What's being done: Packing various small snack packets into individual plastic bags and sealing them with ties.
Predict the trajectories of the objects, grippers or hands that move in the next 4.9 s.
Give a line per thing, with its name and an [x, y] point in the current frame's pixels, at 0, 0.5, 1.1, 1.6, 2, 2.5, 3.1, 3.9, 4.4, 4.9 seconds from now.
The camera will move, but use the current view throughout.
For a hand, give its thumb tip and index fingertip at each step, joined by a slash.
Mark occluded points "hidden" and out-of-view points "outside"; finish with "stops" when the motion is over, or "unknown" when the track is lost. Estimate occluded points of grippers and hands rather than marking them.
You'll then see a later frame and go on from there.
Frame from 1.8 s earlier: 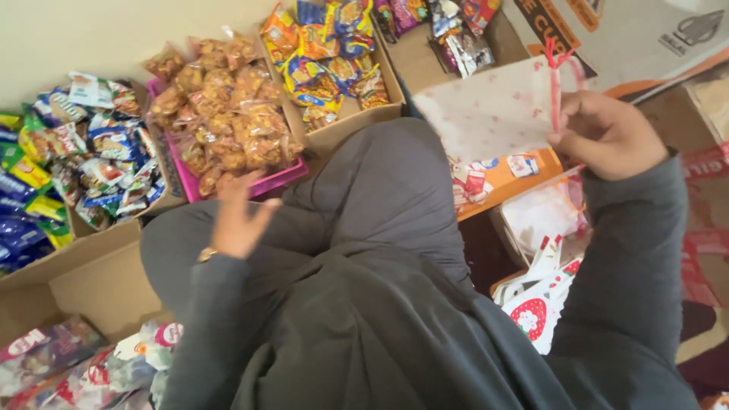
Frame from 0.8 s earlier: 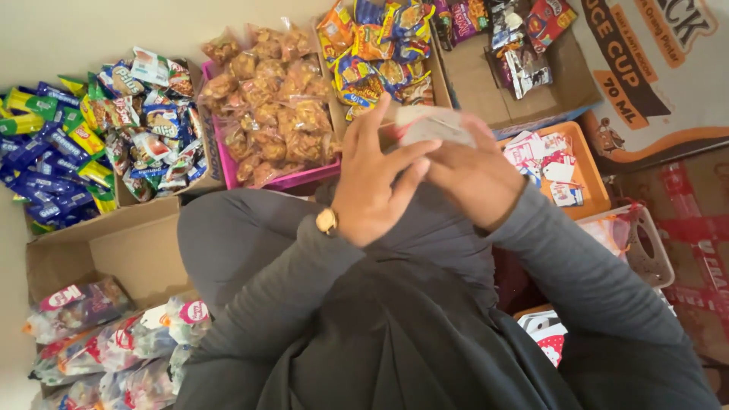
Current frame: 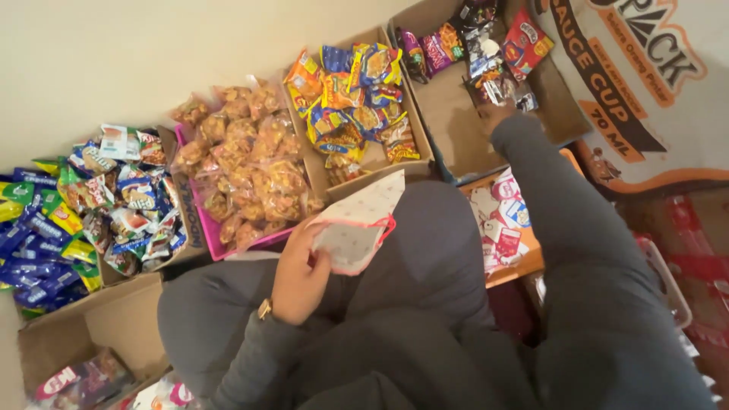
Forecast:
translucent patterned bag with red drawstring: [359, 223] [346, 204] [342, 226] [345, 291] [337, 308] [322, 317] [335, 288] [306, 306] [304, 298] [309, 309]
red and silver snack packet: [501, 89] [500, 103] [480, 121] [318, 306] [307, 334] [312, 311] [337, 289] [287, 302] [286, 291] [288, 312]
yellow and brown snack packet: [344, 169] [344, 169] [344, 169] [344, 169] [344, 169] [344, 169] [344, 169] [344, 169] [353, 176] [331, 214]
left hand: [325, 254]/[333, 225] [327, 238]/[324, 209] [320, 252]/[317, 211] [323, 304]/[319, 251] [316, 329]/[315, 281] [310, 333]/[306, 295] [313, 341]/[316, 292] [281, 327]/[288, 283] [276, 322]/[286, 278] [287, 330]/[289, 284]
right hand: [478, 125]/[476, 108] [483, 126]/[493, 113] [489, 133]/[526, 102] [369, 296]/[356, 286] [353, 311]/[337, 313] [353, 309]/[337, 303] [342, 326]/[335, 319] [376, 171]/[376, 153] [367, 180]/[368, 179] [390, 178]/[389, 172]

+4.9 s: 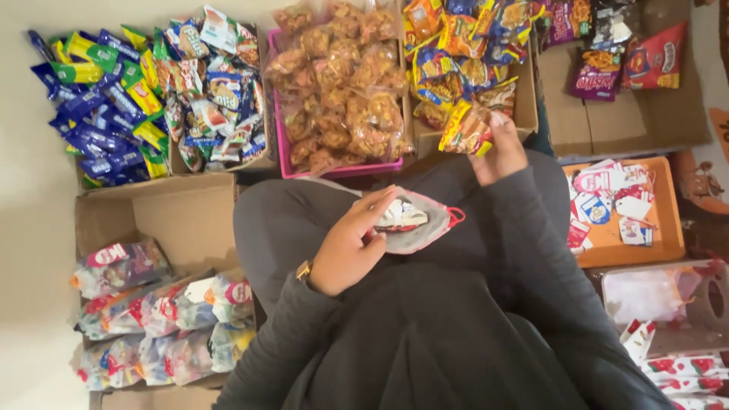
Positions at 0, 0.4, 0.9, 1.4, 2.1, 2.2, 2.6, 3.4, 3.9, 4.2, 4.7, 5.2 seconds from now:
translucent patterned bag with red drawstring: [410, 223] [416, 241] [419, 238] [418, 236] [423, 257] [417, 260] [412, 249] [384, 222] [406, 201] [402, 195] [402, 190] [403, 200]
red and silver snack packet: [402, 215] [400, 239] hidden hidden hidden hidden hidden hidden hidden hidden hidden hidden
yellow and brown snack packet: [468, 129] [444, 327] [410, 289] [432, 293] [406, 304] [408, 314] [393, 311] [345, 311] [338, 255] [329, 226] [330, 231] [359, 305]
small white and green snack packet: hidden hidden hidden hidden hidden hidden hidden hidden hidden [245, 143] [254, 132] [393, 198]
left hand: [380, 239]/[398, 193] [402, 259]/[409, 206] [392, 263]/[411, 218] [412, 283]/[359, 180] [400, 274]/[418, 232] [409, 263]/[415, 242] [390, 275]/[397, 261] [369, 250]/[381, 212] [313, 174]/[303, 154] [277, 152]/[271, 148] [250, 156]/[245, 150] [386, 215]/[396, 211]
right hand: [496, 123]/[494, 118] [456, 258]/[434, 216] [428, 293]/[407, 232] [439, 259]/[422, 219] [428, 269]/[416, 249] [415, 277]/[404, 258] [421, 280]/[414, 260] [421, 233]/[406, 197] [436, 216]/[421, 168] [431, 218]/[418, 163] [425, 203]/[416, 157] [425, 221]/[409, 175]

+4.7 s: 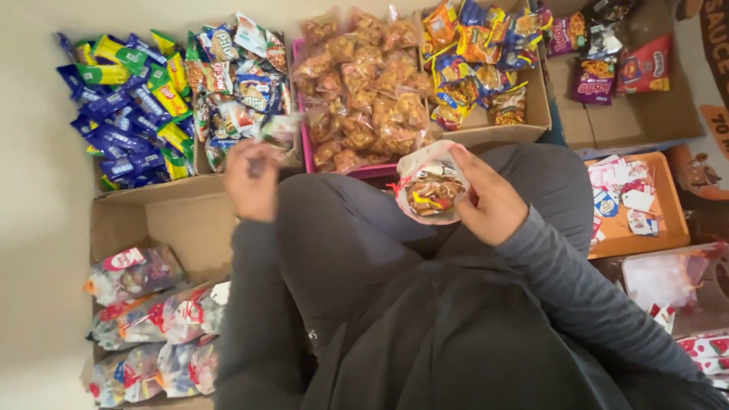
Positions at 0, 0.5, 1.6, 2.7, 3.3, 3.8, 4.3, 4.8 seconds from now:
translucent patterned bag with red drawstring: [433, 184] [438, 193] [422, 164] [417, 134] [415, 156] [434, 174] [461, 218] [452, 223]
yellow and brown snack packet: [433, 195] [444, 205] [419, 172] [415, 144] [412, 165] [434, 185] hidden hidden
small white and green snack packet: [279, 131] [437, 187] hidden hidden hidden hidden hidden hidden
yellow and green wafer packet: [173, 137] [173, 137] [173, 137] [144, 149] [121, 151] [426, 198] [512, 244] [467, 221]
left hand: [274, 156]/[270, 149] [430, 203]/[440, 200] [312, 178]/[297, 145] [159, 157]/[154, 161] [146, 156]/[127, 160] [382, 206]/[387, 202] [478, 245]/[471, 239] [443, 215]/[435, 196]
right hand: [454, 197]/[449, 152] [457, 213]/[447, 167] [445, 191]/[446, 129] [434, 163]/[445, 102] [436, 180]/[444, 120] [451, 199]/[446, 135] [470, 241]/[464, 185] [457, 226]/[457, 186]

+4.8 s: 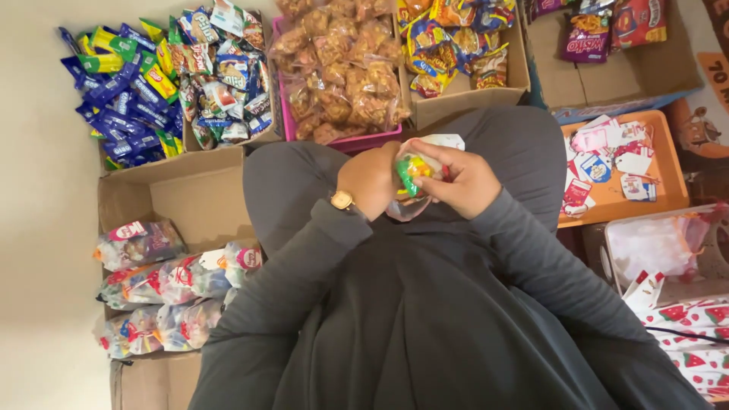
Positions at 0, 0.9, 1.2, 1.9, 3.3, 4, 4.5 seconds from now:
translucent patterned bag with red drawstring: [415, 182] [407, 186] [415, 183] [417, 185] [408, 169] [405, 178] [415, 177]
yellow and brown snack packet: hidden [405, 189] [414, 189] [415, 194] [400, 159] hidden hidden
yellow and green wafer packet: [412, 172] [415, 170] [422, 169] [426, 172] [420, 157] hidden hidden
left hand: [406, 175]/[397, 156] [383, 178]/[384, 168] [409, 159]/[406, 164] [407, 168]/[404, 159] [379, 173]/[385, 157] [361, 178]/[359, 178] [392, 182]/[387, 168]
right hand: [419, 185]/[416, 145] [426, 180]/[411, 149] [428, 180]/[415, 151] [425, 187]/[418, 157] [439, 150]/[435, 135] [447, 169]/[448, 161] [456, 162]/[456, 155]

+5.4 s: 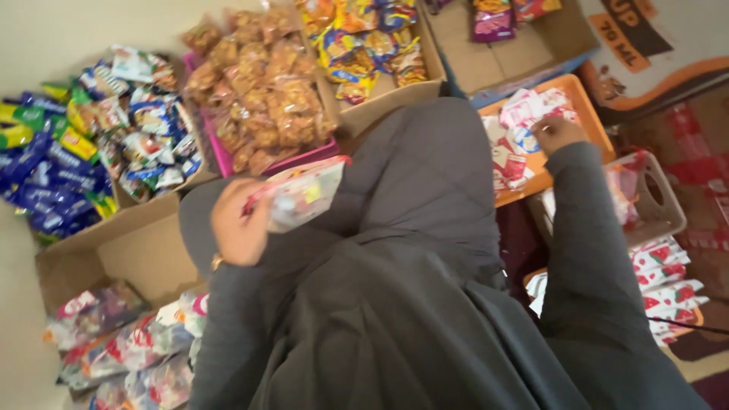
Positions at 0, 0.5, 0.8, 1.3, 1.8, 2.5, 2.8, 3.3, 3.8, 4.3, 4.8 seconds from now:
translucent patterned bag with red drawstring: [303, 194] [314, 177] [322, 182] [333, 185] [347, 195] [338, 200] [339, 203] [341, 200] [360, 177] [353, 198] [360, 216]
white printed paper gift tag: hidden hidden hidden [526, 126] [446, 139] [416, 190] [398, 191] [395, 188] [416, 150] [392, 201] [384, 239]
left hand: [270, 198]/[268, 188] [280, 181]/[279, 181] [288, 181]/[288, 181] [298, 185]/[298, 183] [315, 194]/[315, 191] [309, 201]/[306, 200] [310, 207]/[310, 202] [304, 204]/[307, 193] [261, 204]/[253, 224] [278, 201]/[310, 215] [313, 173]/[345, 157]
right hand: [539, 132]/[538, 130] [477, 172]/[487, 160] [483, 171]/[489, 173] [524, 131]/[524, 124] [462, 132]/[447, 100] [394, 161]/[388, 156] [396, 164]/[390, 152] [419, 146]/[411, 133] [521, 85]/[537, 67] [451, 153]/[462, 136] [380, 203]/[371, 191]

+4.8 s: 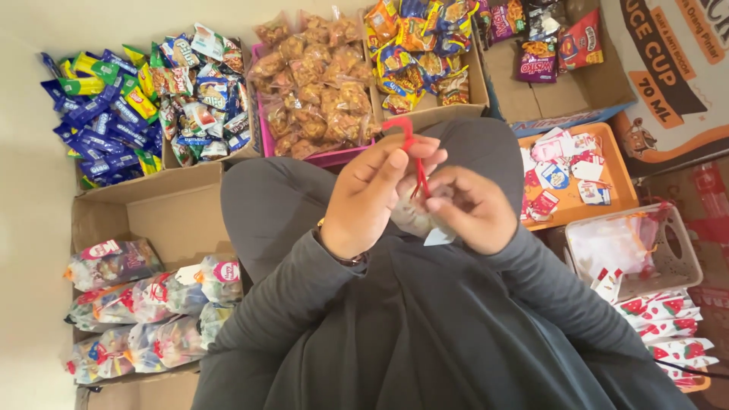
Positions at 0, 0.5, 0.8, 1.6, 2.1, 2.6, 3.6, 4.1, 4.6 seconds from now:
translucent patterned bag with red drawstring: [419, 211] [411, 222] [434, 213] [442, 203] [413, 219] [457, 221] [409, 171] [147, 182] [135, 262]
white printed paper gift tag: [439, 236] [442, 237] [470, 211] hidden hidden [466, 246] [397, 175] [142, 189] [132, 260]
left hand: [396, 158]/[426, 150] [411, 169]/[427, 130] [430, 214]/[436, 140] [414, 161]/[422, 142] [434, 189]/[436, 160] [459, 248]/[480, 226] [377, 163]/[369, 142] [112, 199]/[87, 189] [106, 273]/[96, 269]
right hand: [434, 206]/[428, 193] [431, 203]/[424, 201] [454, 192]/[447, 184] [458, 194]/[452, 184] [445, 217]/[437, 208] [450, 199]/[452, 175] [454, 201]/[453, 186] [508, 157]/[522, 138] [516, 148]/[529, 140]

